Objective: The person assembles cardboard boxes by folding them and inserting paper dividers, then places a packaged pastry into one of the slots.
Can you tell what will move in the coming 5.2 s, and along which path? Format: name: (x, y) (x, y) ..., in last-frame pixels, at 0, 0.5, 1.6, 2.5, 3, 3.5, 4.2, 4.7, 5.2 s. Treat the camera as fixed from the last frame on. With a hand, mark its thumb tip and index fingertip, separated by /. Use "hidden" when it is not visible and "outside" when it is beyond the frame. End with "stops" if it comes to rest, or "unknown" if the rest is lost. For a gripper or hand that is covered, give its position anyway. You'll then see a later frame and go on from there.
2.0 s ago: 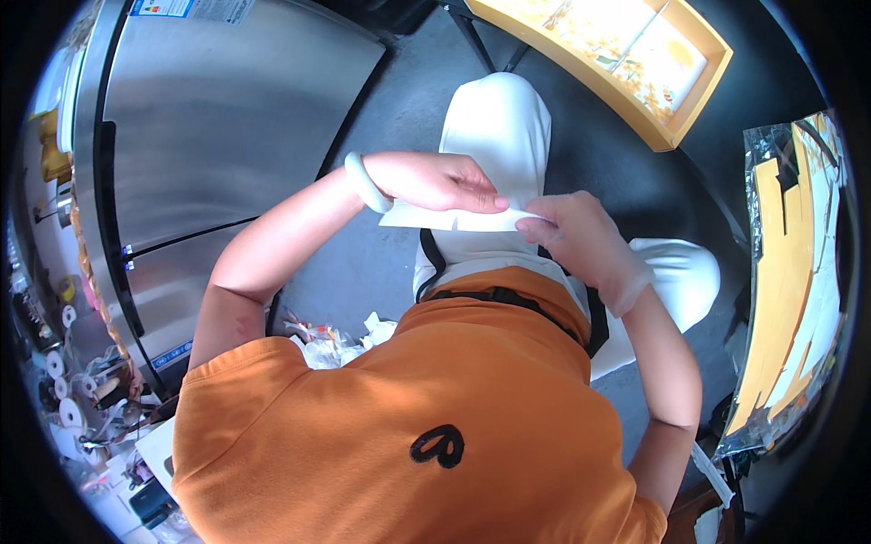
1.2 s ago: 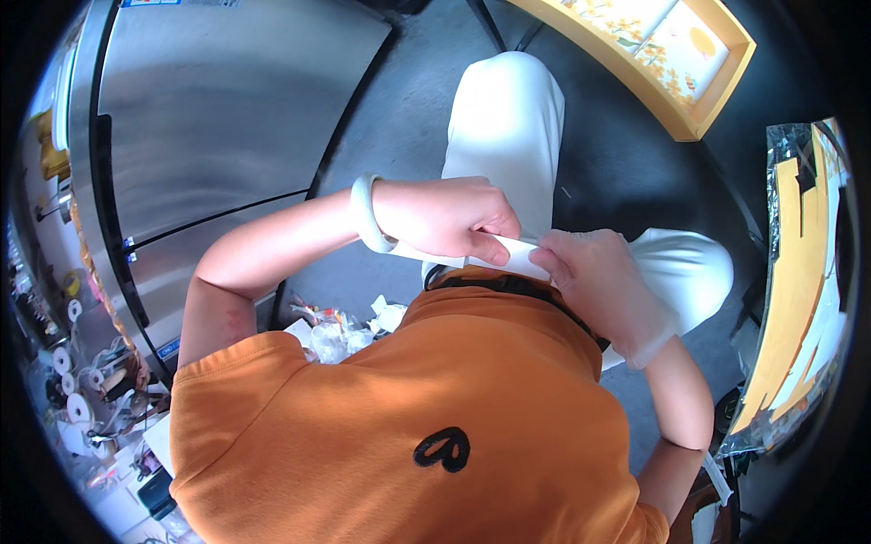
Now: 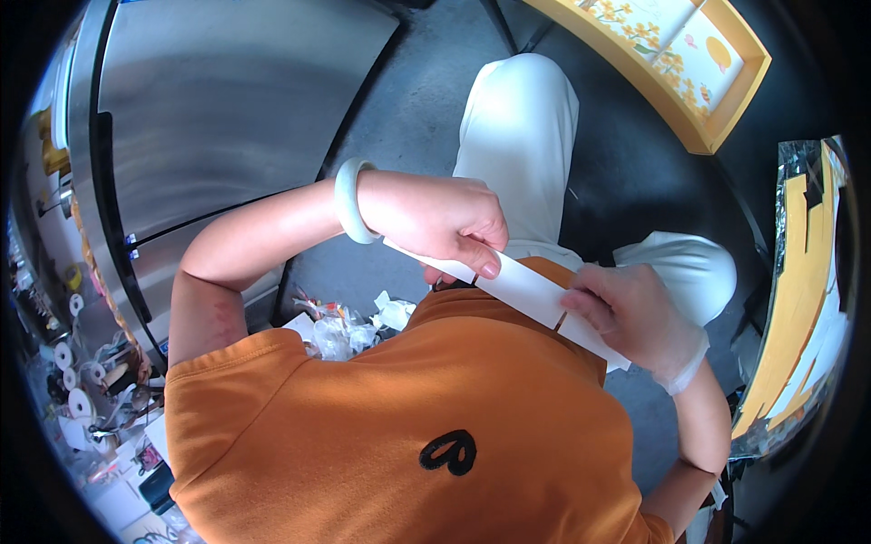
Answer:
white paper divider strip: (520, 287) (542, 289) outside outside (643, 3) (643, 7) (645, 12) (645, 18) (643, 11)
left hand: (500, 278)/(472, 280) (534, 295)/(504, 277) outside outside outside outside outside outside outside
right hand: (559, 299)/(578, 302) (561, 300)/(570, 297) (705, 22)/(706, 20) (689, 30)/(692, 39) (687, 42)/(689, 44) (691, 57)/(692, 48) (690, 51)/(692, 52) (694, 71)/(699, 52) (715, 75)/(719, 60)

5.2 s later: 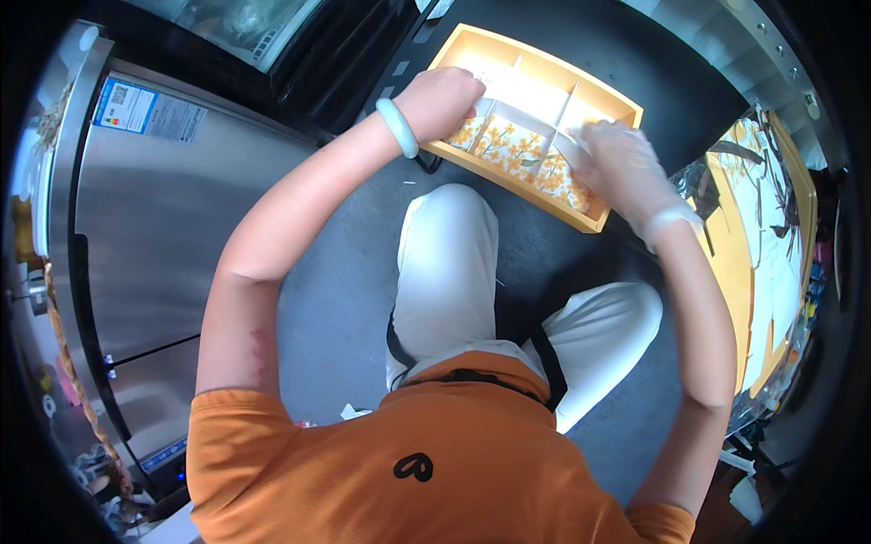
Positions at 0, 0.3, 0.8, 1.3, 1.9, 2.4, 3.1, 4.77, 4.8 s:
white paper divider strip: (521, 120) (508, 111) (516, 118) (515, 119) (511, 128) (522, 137) (540, 143) (530, 134) (530, 134)
left hand: (470, 104)/(476, 90) (590, 162)/(597, 144) (603, 165)/(598, 159) (606, 161)/(598, 155) (427, 87)/(428, 79) (433, 88)/(447, 85) (440, 104)/(451, 98) (483, 121)/(480, 118) (481, 120)/(480, 117)
right hand: (589, 155)/(592, 138) (633, 173)/(648, 138) (614, 191)/(640, 152) (613, 189)/(639, 152) (448, 110)/(456, 103) (447, 100)/(456, 105) (464, 123)/(463, 109) (579, 150)/(581, 150) (580, 150)/(581, 149)

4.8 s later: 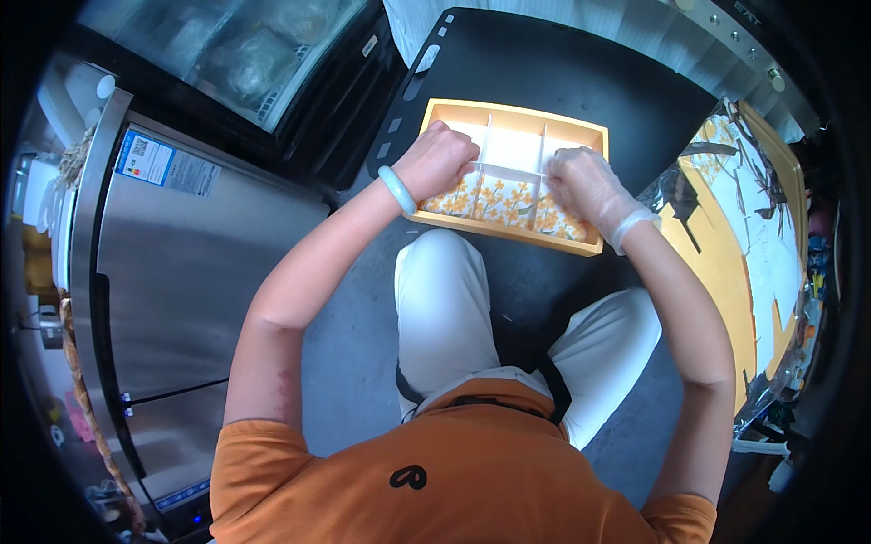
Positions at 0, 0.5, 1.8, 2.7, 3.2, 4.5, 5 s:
white paper divider strip: (512, 173) (529, 175) (524, 150) (598, 173) stops
yellow floral cardboard box: (509, 175) (511, 172) (505, 148) (534, 152) stops
clear plastic bag of flat cardboard blanks: (742, 252) (742, 252) (726, 262) (741, 256) (732, 254) (740, 253) (732, 251)
brown ribbon handle: hidden hidden (769, 199) (769, 199) (769, 199) (771, 204) (774, 278)
left hand: (467, 166)/(466, 163) (502, 173)/(504, 167) (490, 150)/(499, 138) (629, 238)/(656, 185) (640, 255)/(659, 182) (642, 259)/(666, 190) unknown
right hand: (559, 179)/(560, 179) (579, 187)/(580, 187) (794, 384)/(794, 383) (778, 328)/(781, 303) (757, 264)/(775, 240) (767, 219)/(770, 212) (789, 289)/(785, 282)

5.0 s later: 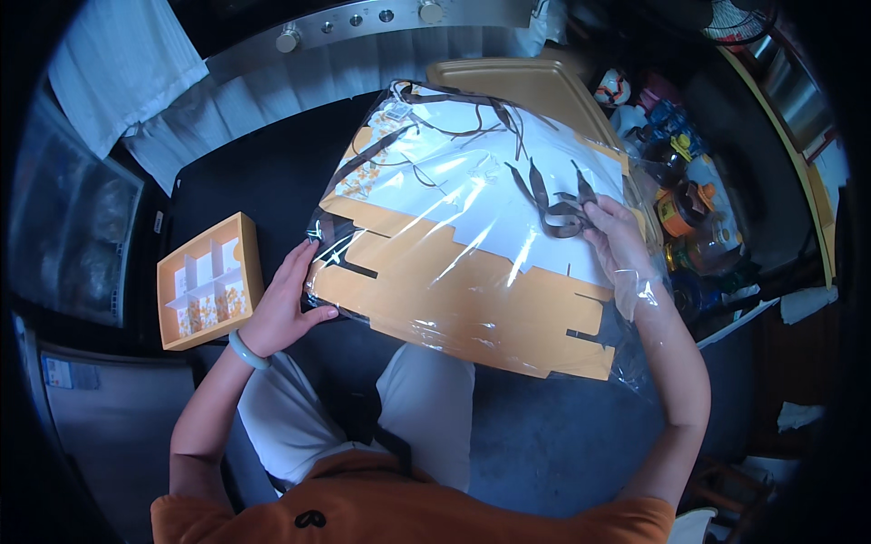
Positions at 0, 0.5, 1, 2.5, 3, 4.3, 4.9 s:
clear plastic bag of flat cardboard blanks: (474, 224) (495, 229) (529, 246) (478, 233) (470, 232) (461, 232) (459, 231)
brown ribbon handle: (558, 207) (718, 267) (398, 288) (294, 191) (298, 205) stops
right hand: (588, 202)/(580, 196) (719, 265)/(721, 254) (415, 317)/(401, 290) (632, 314)/(623, 322) (565, 280)/(579, 224) (540, 289)/(553, 226) (533, 272)/(534, 213)

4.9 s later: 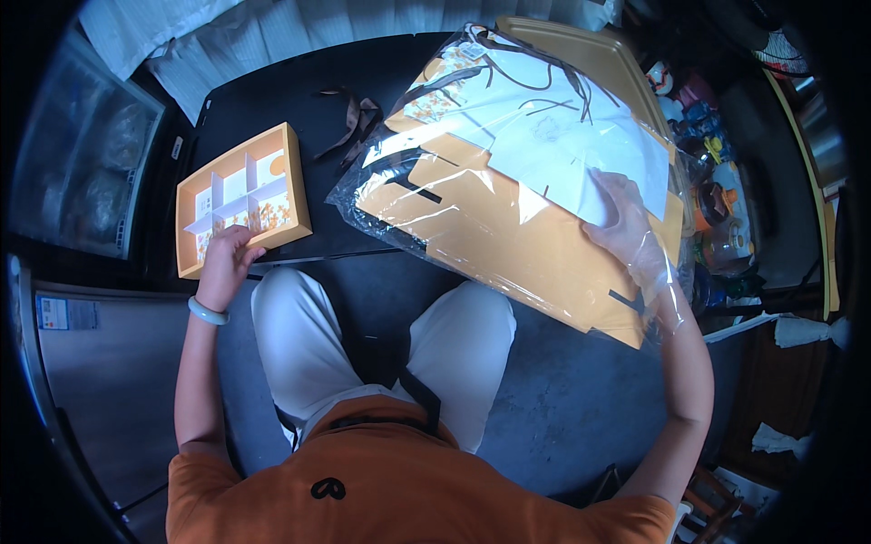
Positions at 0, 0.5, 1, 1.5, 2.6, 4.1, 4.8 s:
yellow floral cardboard box: (240, 203) (240, 192) (243, 184) (249, 180) (241, 181) (250, 190) (95, 472)
clear plastic bag of flat cardboard blanks: (517, 177) (519, 181) (519, 190) (523, 192) (527, 182) (480, 120) (480, 120)
left hand: (261, 253)/(255, 236) (259, 235)/(249, 226) (261, 221)/(250, 214) (273, 226)/(263, 202) (280, 221)/(266, 181) (206, 240)/(199, 216) unknown
right hand: (587, 226)/(596, 172) (619, 212)/(634, 176) (668, 244)/(684, 227) (678, 246)/(682, 231) (668, 236)/(682, 218) (302, 173)/(324, 160) unknown

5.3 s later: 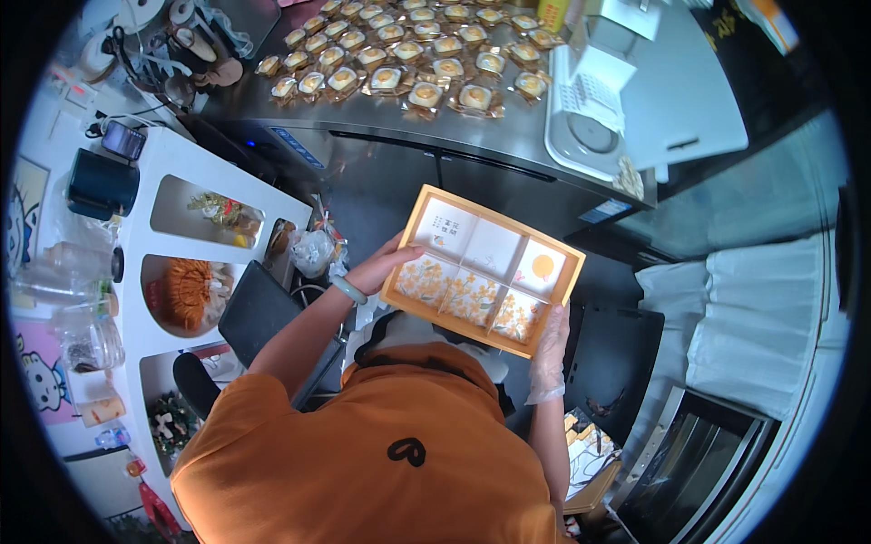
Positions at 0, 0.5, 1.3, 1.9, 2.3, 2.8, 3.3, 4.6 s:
yellow floral cardboard box: (483, 272) (397, 194) (310, 153) (322, 117) (314, 104) (296, 105) (303, 114) (342, 93)
wrapped pastry: (475, 98) (475, 98) (475, 98) (484, 110) (483, 114) (486, 101) (497, 105) hidden
left hand: (420, 248)/(424, 235) (334, 200)/(340, 197) (248, 157)/(256, 162) (265, 112)/(273, 115) (256, 108)/(261, 114) (240, 112)/(245, 123) (245, 122)/(251, 131) (290, 100)/(295, 106)
right hand: (560, 305)/(554, 290) (502, 145)/(520, 126) (494, 121)/(492, 91) (469, 135)/(507, 97) (475, 128)/(504, 95) (473, 108)/(498, 73) (438, 87)/(476, 73) (458, 87)/(474, 64)

